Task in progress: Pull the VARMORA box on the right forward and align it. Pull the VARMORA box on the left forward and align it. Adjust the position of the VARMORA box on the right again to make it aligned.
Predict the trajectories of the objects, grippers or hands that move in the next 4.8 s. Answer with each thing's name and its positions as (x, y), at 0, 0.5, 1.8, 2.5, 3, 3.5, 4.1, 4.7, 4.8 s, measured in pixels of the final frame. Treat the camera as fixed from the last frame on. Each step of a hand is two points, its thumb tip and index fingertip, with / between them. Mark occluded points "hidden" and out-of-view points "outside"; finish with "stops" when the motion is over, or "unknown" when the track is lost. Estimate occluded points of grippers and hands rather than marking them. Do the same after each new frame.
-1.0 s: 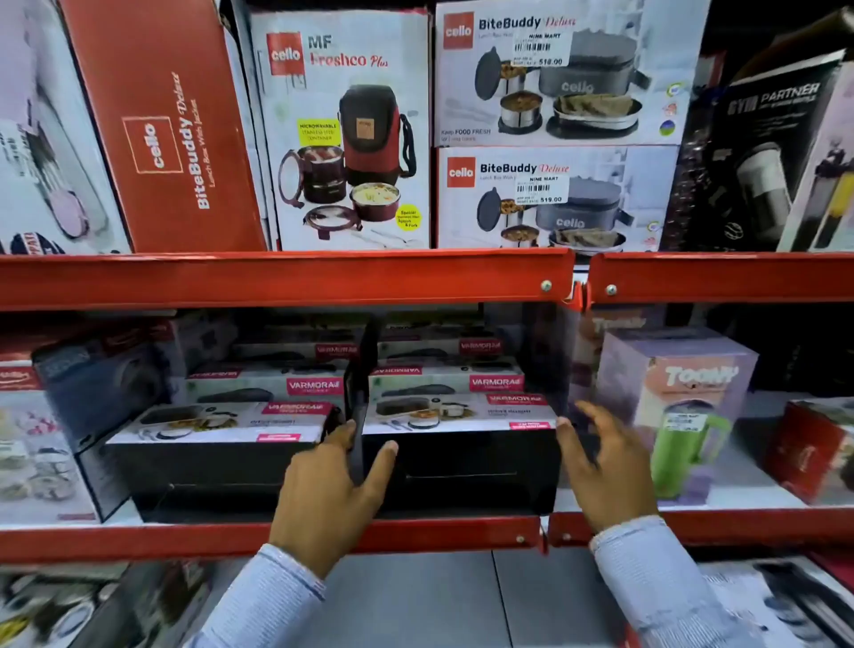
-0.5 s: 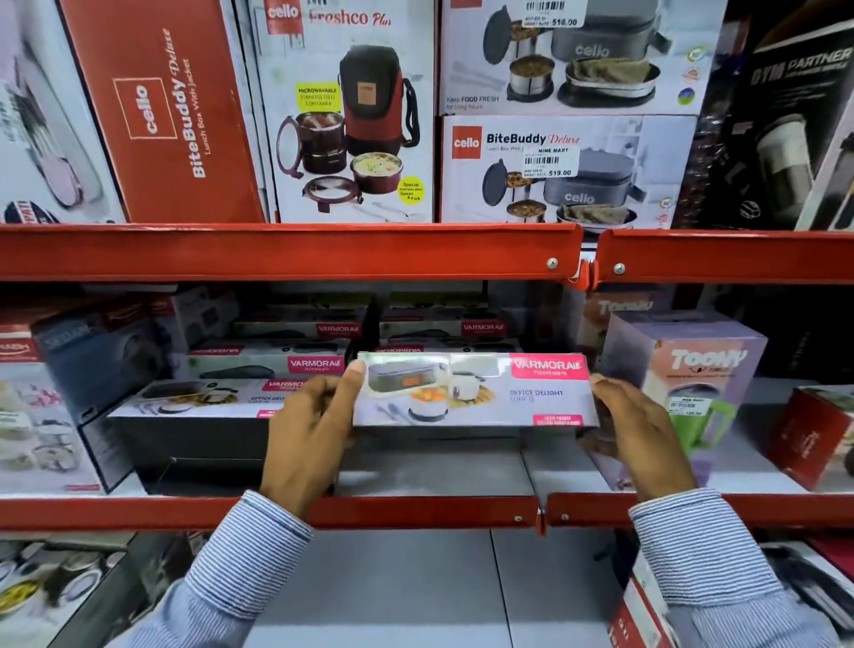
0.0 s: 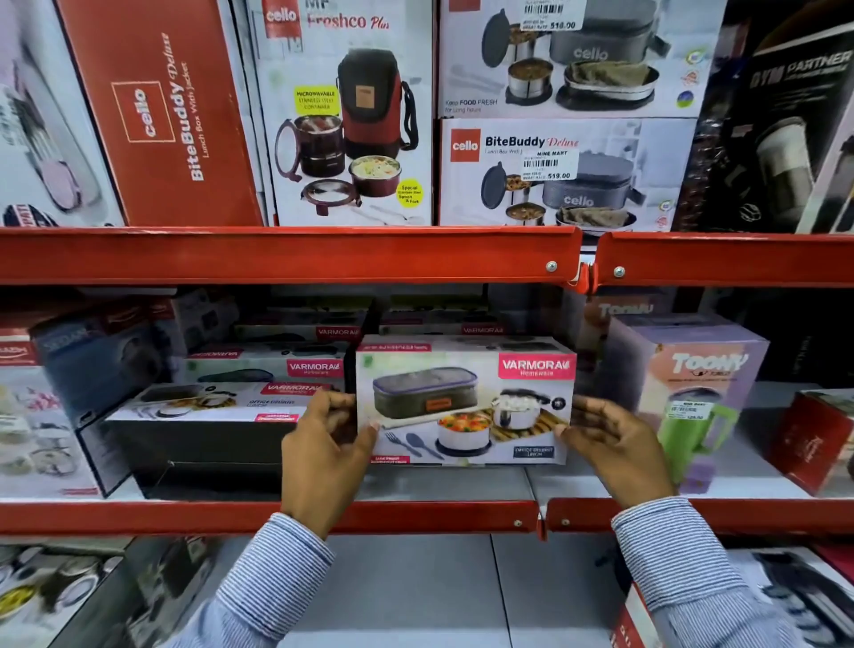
VARMORA lunch box carton: (464, 401) (463, 440) stops
VARMORA lunch box carton: (209, 441) (209, 441) (209, 441) (210, 403) (241, 425) (241, 435) (233, 443) stops
left hand: (375, 426)/(357, 409) (381, 473)/(365, 456) (108, 450)/(101, 405) (98, 410)/(97, 413) (148, 473)/(140, 438) (153, 471)/(137, 438) (139, 477)/(134, 452) (126, 489)/(120, 460) (165, 500)/(165, 473)
right hand: (557, 437)/(564, 405) (542, 477)/(554, 450) (278, 422)/(335, 395) (296, 410)/(319, 399) (311, 465)/(321, 445) (300, 477)/(333, 446) (304, 488)/(336, 455) (344, 507)/(363, 475) (383, 511)/(395, 483)

